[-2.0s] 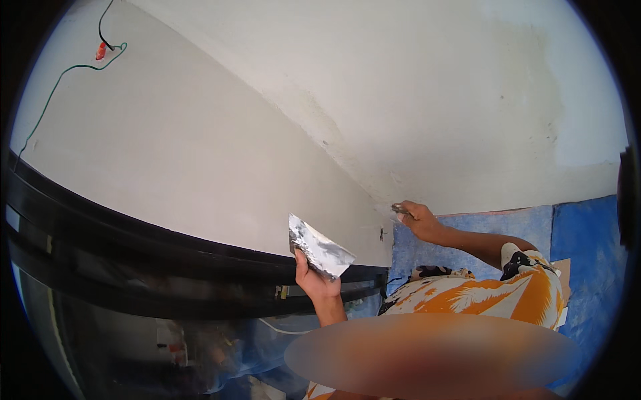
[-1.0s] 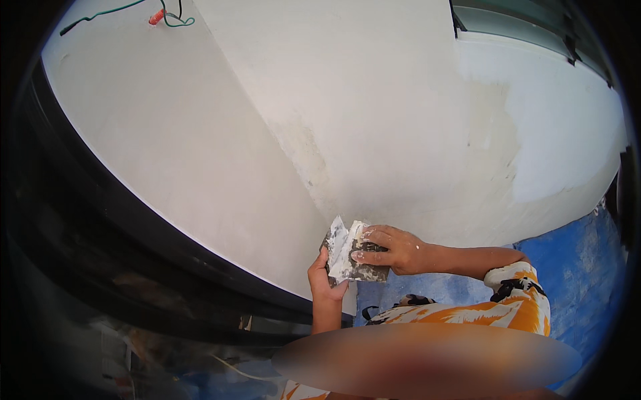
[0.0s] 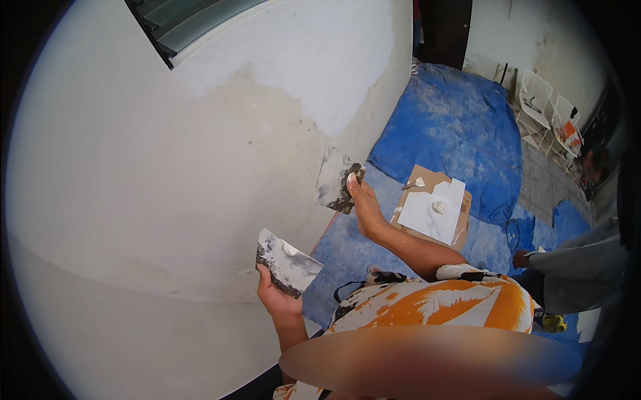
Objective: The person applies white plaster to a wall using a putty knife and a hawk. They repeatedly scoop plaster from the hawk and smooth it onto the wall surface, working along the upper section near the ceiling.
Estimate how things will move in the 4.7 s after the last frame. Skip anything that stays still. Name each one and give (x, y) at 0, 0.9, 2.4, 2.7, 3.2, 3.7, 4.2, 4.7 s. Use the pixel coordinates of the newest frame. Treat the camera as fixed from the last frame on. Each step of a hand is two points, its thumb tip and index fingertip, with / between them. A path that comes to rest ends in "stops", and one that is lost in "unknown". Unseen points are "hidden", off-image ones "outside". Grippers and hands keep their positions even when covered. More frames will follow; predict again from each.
plaster-covered metal scraper: (286, 263) (363, 156) (394, 167) (399, 168) (397, 168) (389, 166) (394, 167) (390, 178)
plaster-covered metal scraper: (340, 181) (411, 142) (432, 158) (436, 160) (434, 162) (430, 157) (425, 171) (423, 169)
left hand: (263, 263)/(274, 246) (366, 174)/(361, 172) (238, 22)/(254, 25) (248, 33)/(257, 37) (246, 32)/(249, 42) (237, 34)/(236, 50) (163, 130)/(197, 136) (388, 194)/(393, 198)
right hand: (350, 178)/(337, 181) (400, 152)/(390, 157) (419, 167)/(417, 168) (424, 169)/(421, 169) (421, 170)/(418, 171) (417, 165)/(414, 167) (413, 174)/(411, 173) (411, 178)/(408, 181)

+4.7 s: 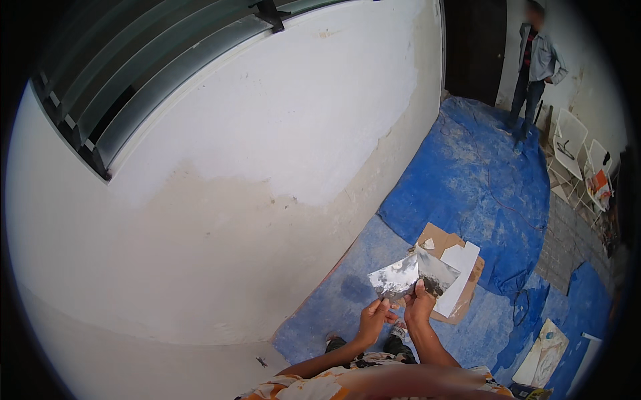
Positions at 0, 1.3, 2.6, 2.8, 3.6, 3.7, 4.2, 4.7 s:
plaster-covered metal scraper: (395, 279) (411, 325) (411, 317) (411, 317) (408, 309) (407, 302) (422, 263) (412, 305)
plaster-covered metal scraper: (437, 271) (444, 269) (444, 282) (435, 288) (435, 292) (438, 287) (455, 276) (449, 284)
left hand: (387, 301)/(393, 303) (404, 323)/(402, 325) (404, 315)/(402, 318) (404, 315)/(403, 317) (398, 307)/(398, 307) (399, 300)/(398, 299) (413, 264)/(417, 257) (409, 301)/(411, 288)
right hand: (420, 281)/(416, 283) (446, 272)/(446, 271) (445, 287)/(443, 286) (440, 292)/(438, 291) (437, 292)/(436, 290) (442, 288)/(442, 285) (456, 290)/(454, 279) (463, 289)/(454, 284)

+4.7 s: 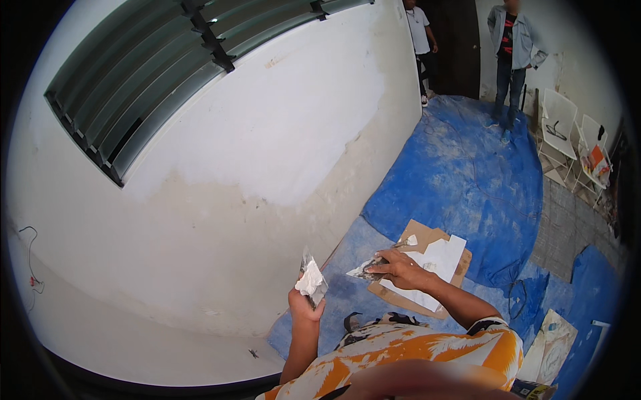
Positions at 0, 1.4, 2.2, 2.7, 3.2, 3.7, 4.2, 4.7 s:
plaster-covered metal scraper: (311, 279) (292, 387) (287, 366) (291, 342) (242, 299) (236, 311) (169, 341) (184, 344)
plaster-covered metal scraper: (367, 269) hidden hidden (360, 308) (311, 286) (259, 285) (208, 318) (202, 319)
left hand: (304, 274)/(311, 265) (281, 387)/(286, 382) (279, 367)/(283, 362) (288, 338)/(293, 340) (232, 307)/(239, 298) (232, 321)/(237, 317) (168, 357)/(166, 346) (187, 355)/(189, 348)

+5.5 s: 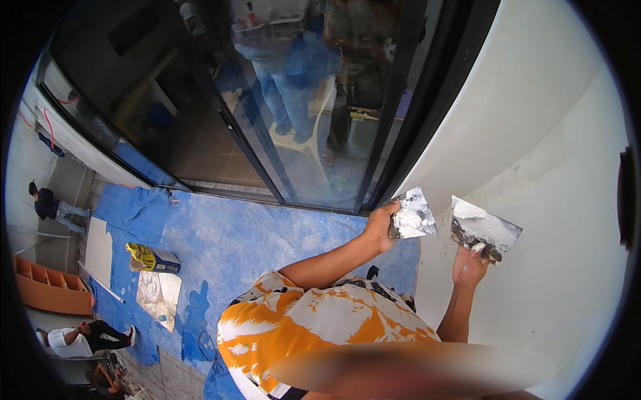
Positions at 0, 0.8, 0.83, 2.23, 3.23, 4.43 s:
plaster-covered metal scraper: (412, 214) (343, 209) (341, 210) (349, 195) (384, 192) (453, 168)
plaster-covered metal scraper: (483, 229) (374, 221) (362, 222) (386, 223) (397, 245) (502, 194)
left hand: (399, 201)/(410, 200) (344, 186)/(351, 187) (345, 187)/(352, 188) (351, 176)/(357, 179) (373, 170)/(382, 170) (447, 159)/(450, 159)
right hand: (476, 248)/(487, 228) (386, 236)/(362, 225) (385, 240)/(361, 229) (385, 230)/(369, 219) (420, 257)/(416, 249) (501, 199)/(501, 193)

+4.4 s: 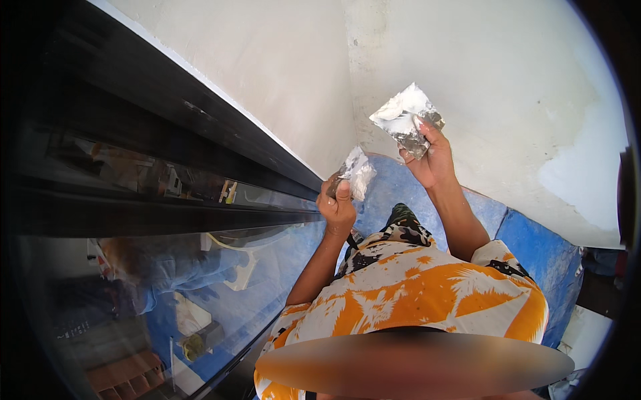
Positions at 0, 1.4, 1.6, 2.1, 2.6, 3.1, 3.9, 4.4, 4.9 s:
plaster-covered metal scraper: (354, 174) (356, 197) (359, 198) (354, 208) (361, 193) (355, 199) (359, 192) (354, 177) (350, 192)
plaster-covered metal scraper: (408, 119) (398, 42) (399, 11) (387, 93) outside (397, 97) outside (378, 194) (393, 128)
left hand: (341, 181)/(338, 172) (337, 192)/(344, 186) (339, 194)/(347, 187) (336, 202)/(344, 196) (342, 190)/(351, 183) (337, 195)/(346, 188) (341, 187)/(352, 180) (342, 174)/(354, 168) (333, 185)/(345, 177)
right hand: (415, 127)/(404, 118) (390, 31)/(391, 33) (393, 12)/(393, 12) (385, 91)/(385, 89) outside (395, 97)/(392, 92) outside (396, 190)/(375, 171) (397, 126)/(392, 125)

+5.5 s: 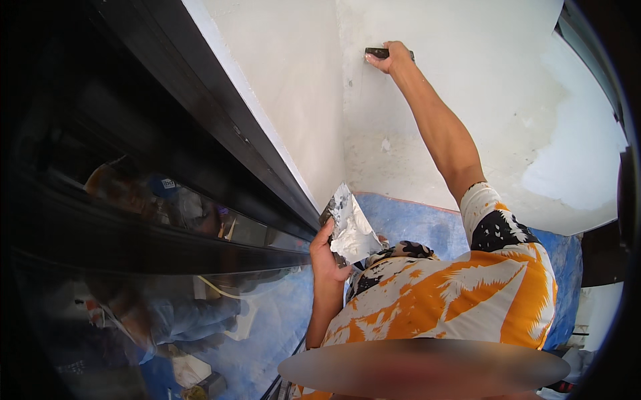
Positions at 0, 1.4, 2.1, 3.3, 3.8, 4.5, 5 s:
plaster-covered metal scraper: (350, 225) (378, 206) (312, 200) (311, 202) (308, 203) (337, 197) (332, 238)
plaster-covered metal scraper: (388, 53) (397, 198) (346, 131) (353, 199) (365, 184) (363, 185) (353, 154)
left hand: (330, 222)/(342, 209) (368, 220)/(371, 198) (301, 203)/(306, 197) (295, 205)/(297, 198) (291, 209)/(293, 201) (329, 211)/(326, 198) (315, 236)/(321, 229)
right hand: (384, 44)/(383, 47) (401, 185)/(390, 180) (358, 135)/(339, 129) (371, 197)/(354, 201) (368, 192)/(352, 193) (376, 177)/(365, 173) (355, 156)/(351, 148)

